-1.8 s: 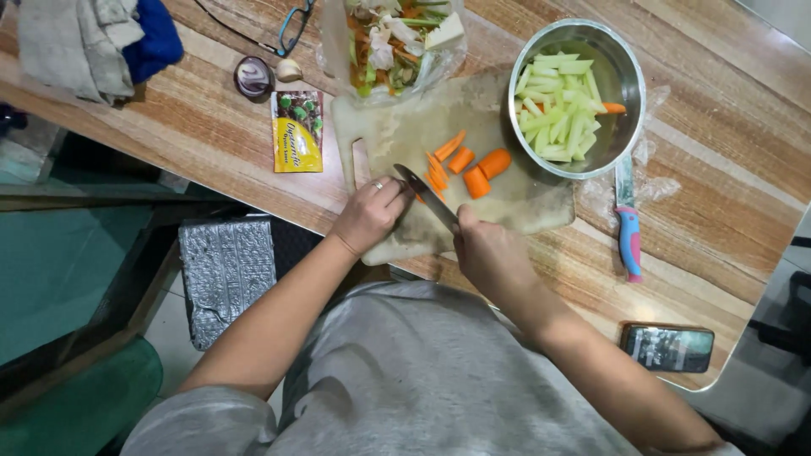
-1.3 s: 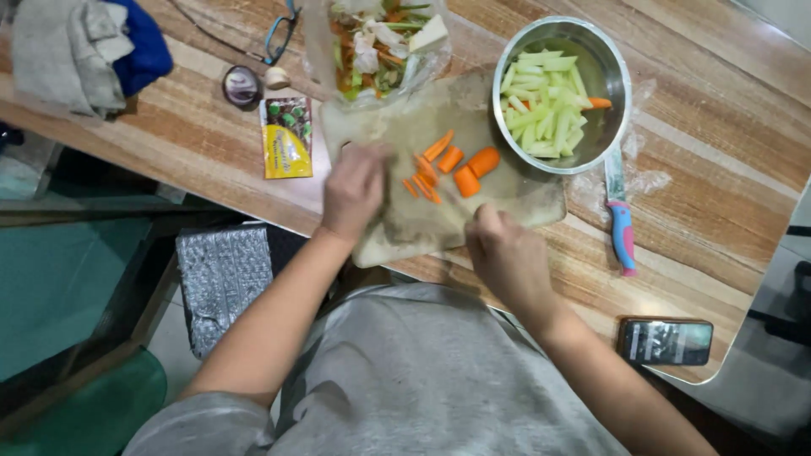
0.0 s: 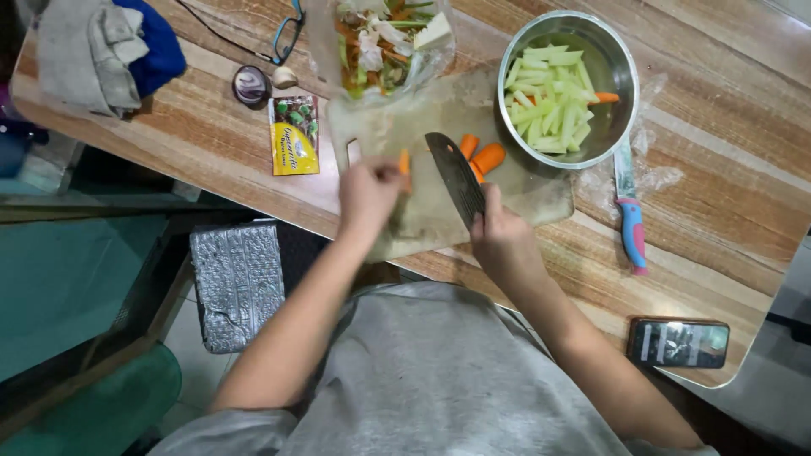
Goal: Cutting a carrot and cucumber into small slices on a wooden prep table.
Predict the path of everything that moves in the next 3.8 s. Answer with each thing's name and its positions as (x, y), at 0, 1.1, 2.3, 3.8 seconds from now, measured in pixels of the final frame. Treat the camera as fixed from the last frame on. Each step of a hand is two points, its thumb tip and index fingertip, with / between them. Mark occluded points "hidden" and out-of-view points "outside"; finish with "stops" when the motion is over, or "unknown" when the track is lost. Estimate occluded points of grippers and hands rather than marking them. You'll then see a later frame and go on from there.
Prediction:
black-handled kitchen knife: (465, 191) (447, 196) (437, 207) (460, 226)
thin carrot slice: (404, 166) (417, 194) (410, 191) hidden
left hand: (397, 180)/(400, 175) (406, 196)/(411, 192) (405, 197)/(397, 190) (461, 197)/(442, 108)
right hand: (479, 217)/(480, 192) (459, 215)/(467, 197) (452, 231)/(458, 214) (470, 242)/(472, 233)

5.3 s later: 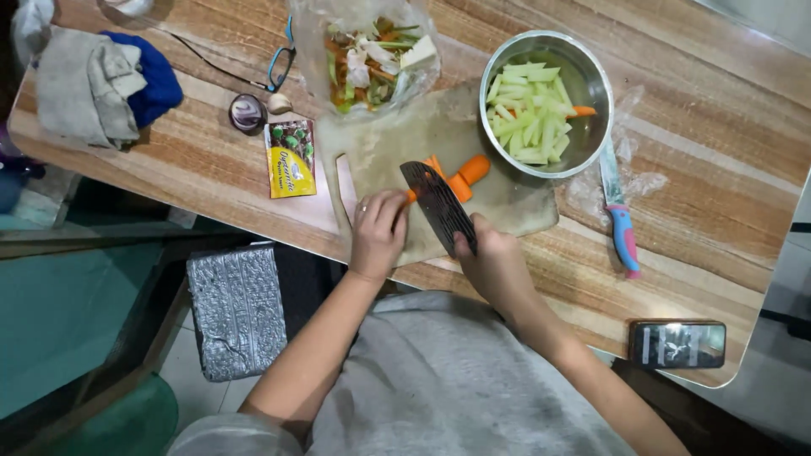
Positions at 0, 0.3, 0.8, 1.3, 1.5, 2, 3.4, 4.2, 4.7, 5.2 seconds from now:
black-handled kitchen knife: (451, 223) (453, 233) (447, 243) (438, 239) (437, 240) (433, 238) (427, 237) (429, 238) (425, 235) (434, 226)
small carrot chunk: (412, 195) (400, 200) (394, 211) (401, 211) (401, 211) (398, 211) (397, 215) (393, 215) (395, 217) (392, 205)
left hand: (406, 207)/(409, 197) (409, 204)/(405, 189) (394, 220)/(400, 210) (396, 221)/(400, 214) (397, 221)/(399, 216) (395, 220)/(400, 218) (396, 224)/(400, 221) (393, 223)/(397, 219) (395, 222)/(397, 220) (393, 209)/(389, 201)
right hand: (456, 241)/(468, 237) (459, 247)/(471, 243) (456, 265)/(470, 260) (457, 264)/(464, 257) (457, 263)/(465, 259) (453, 262)/(463, 261) (444, 257)/(451, 249) (447, 261)/(458, 258) (444, 255)/(452, 247) (453, 245)/(454, 228)

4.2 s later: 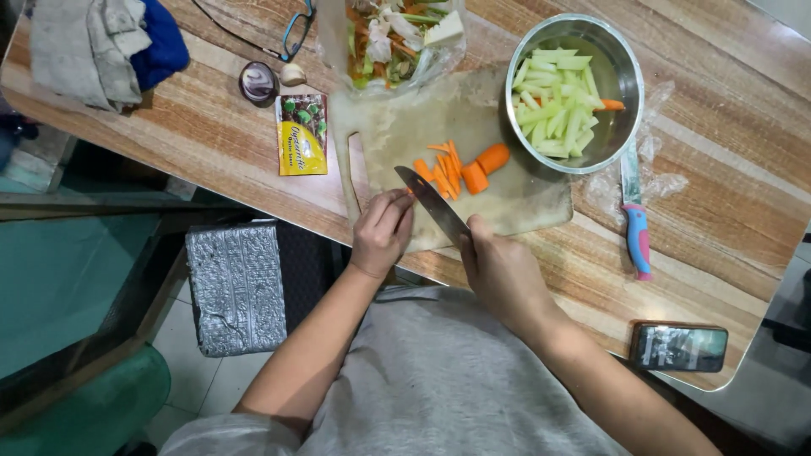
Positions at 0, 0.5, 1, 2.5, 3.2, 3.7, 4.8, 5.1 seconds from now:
black-handled kitchen knife: (446, 219) (442, 216) (451, 206) (445, 216) (441, 214) (461, 226) (444, 209) (459, 204)
flat carrot slice: hidden hidden hidden hidden hidden hidden (378, 135) (423, 187)
left hand: (410, 200)/(414, 197) (411, 200)/(415, 198) (409, 186)/(406, 177) (410, 200)/(408, 182) (417, 200)/(413, 194) (403, 173)/(397, 165) (378, 149)/(377, 113) (417, 184)/(412, 177)
right hand: (465, 244)/(475, 241) (460, 237)/(469, 230) (470, 228)/(472, 210) (461, 239)/(470, 226) (462, 240)/(464, 214) (485, 246)/(485, 243) (464, 237)/(463, 214) (474, 225)/(479, 214)

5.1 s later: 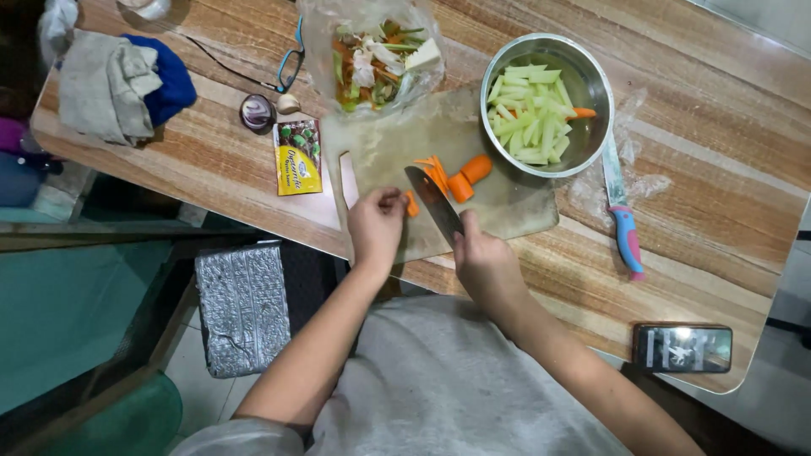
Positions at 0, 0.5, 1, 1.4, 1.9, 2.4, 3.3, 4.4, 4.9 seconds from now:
black-handled kitchen knife: (445, 218) (445, 224) (442, 227) (437, 222) (439, 222) (437, 220) (422, 235) (434, 215) (432, 214)
left hand: (405, 201)/(401, 195) (399, 211)/(414, 204) (402, 209)/(411, 211) (405, 209)/(411, 214) (402, 207)/(408, 210) (403, 210)/(403, 214) (439, 181)/(443, 175) (407, 207)/(404, 199) (406, 207)/(402, 200)
right hand: (460, 237)/(464, 226) (462, 245)/(466, 236) (462, 250)/(465, 241) (458, 247)/(460, 233) (458, 241)/(461, 227) (453, 239)/(459, 222) (436, 253)/(442, 245) (453, 237)/(454, 222) (448, 235)/(454, 222)

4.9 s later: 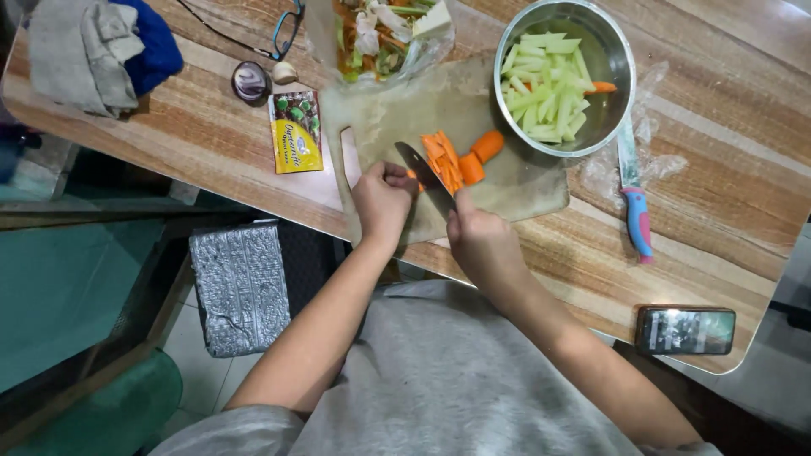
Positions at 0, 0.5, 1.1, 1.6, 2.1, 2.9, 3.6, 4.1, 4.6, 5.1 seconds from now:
black-handled kitchen knife: (438, 194) (448, 187) (440, 195) (449, 202) (461, 196) (456, 194) (456, 182) (454, 186) (448, 175) (478, 206)
thin carrot slice: hidden hidden hidden hidden hidden (391, 112) (434, 174) (435, 178) (432, 181) (438, 177)
left hand: (410, 186)/(405, 179) (407, 185)/(404, 178) (404, 182)/(401, 180) (415, 195)/(402, 187) (410, 125)/(414, 119) (397, 126)/(388, 106) (407, 176)/(422, 176) (415, 178)/(425, 177) (411, 187)/(417, 180) (404, 133)/(409, 129)
right hand: (455, 216)/(461, 203) (458, 207)/(469, 199) (456, 219)/(465, 210) (460, 218)/(468, 202) (469, 221)/(478, 219) (470, 221)/(478, 209) (468, 208)/(478, 200) (469, 213)/(478, 203) (461, 197)/(471, 190) (486, 237)/(502, 230)

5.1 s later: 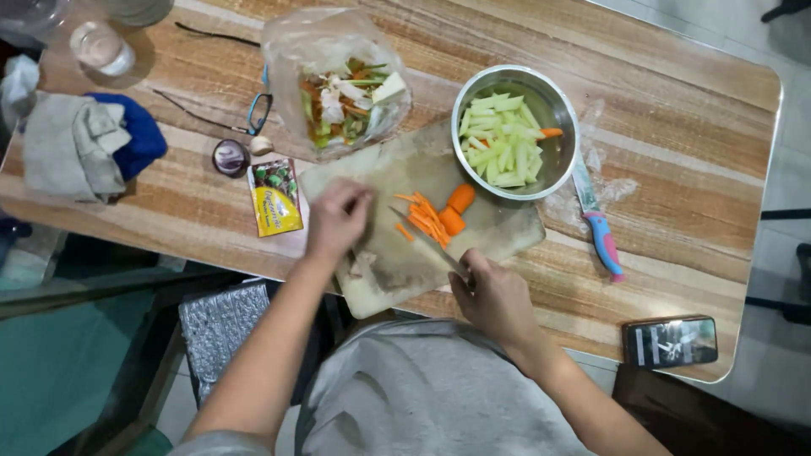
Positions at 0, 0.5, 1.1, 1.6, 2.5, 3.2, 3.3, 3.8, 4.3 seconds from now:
black-handled kitchen knife: (442, 255) (434, 274) (433, 276) (434, 281) (426, 282) (437, 281) (445, 279) (481, 246) (474, 247)
pile of carrot sticks: (424, 219) (436, 226) (443, 231) (443, 234) (428, 233) (436, 232) (431, 231) (416, 222) (422, 225)
left hand: (367, 198)/(370, 194) (429, 227)/(433, 208) (456, 222)/(445, 208) (450, 233)/(444, 227) (434, 219)/(431, 214) (430, 217)/(445, 216) (421, 210)/(438, 216) (384, 209)/(398, 193) (420, 210)/(407, 186)
right hand: (454, 282)/(467, 274) (458, 309)/(455, 277) (459, 306)/(452, 273) (456, 310)/(450, 276) (450, 315)/(445, 281) (461, 317)/(459, 288) (476, 318)/(473, 297) (485, 275)/(494, 274) (484, 260)/(484, 281)

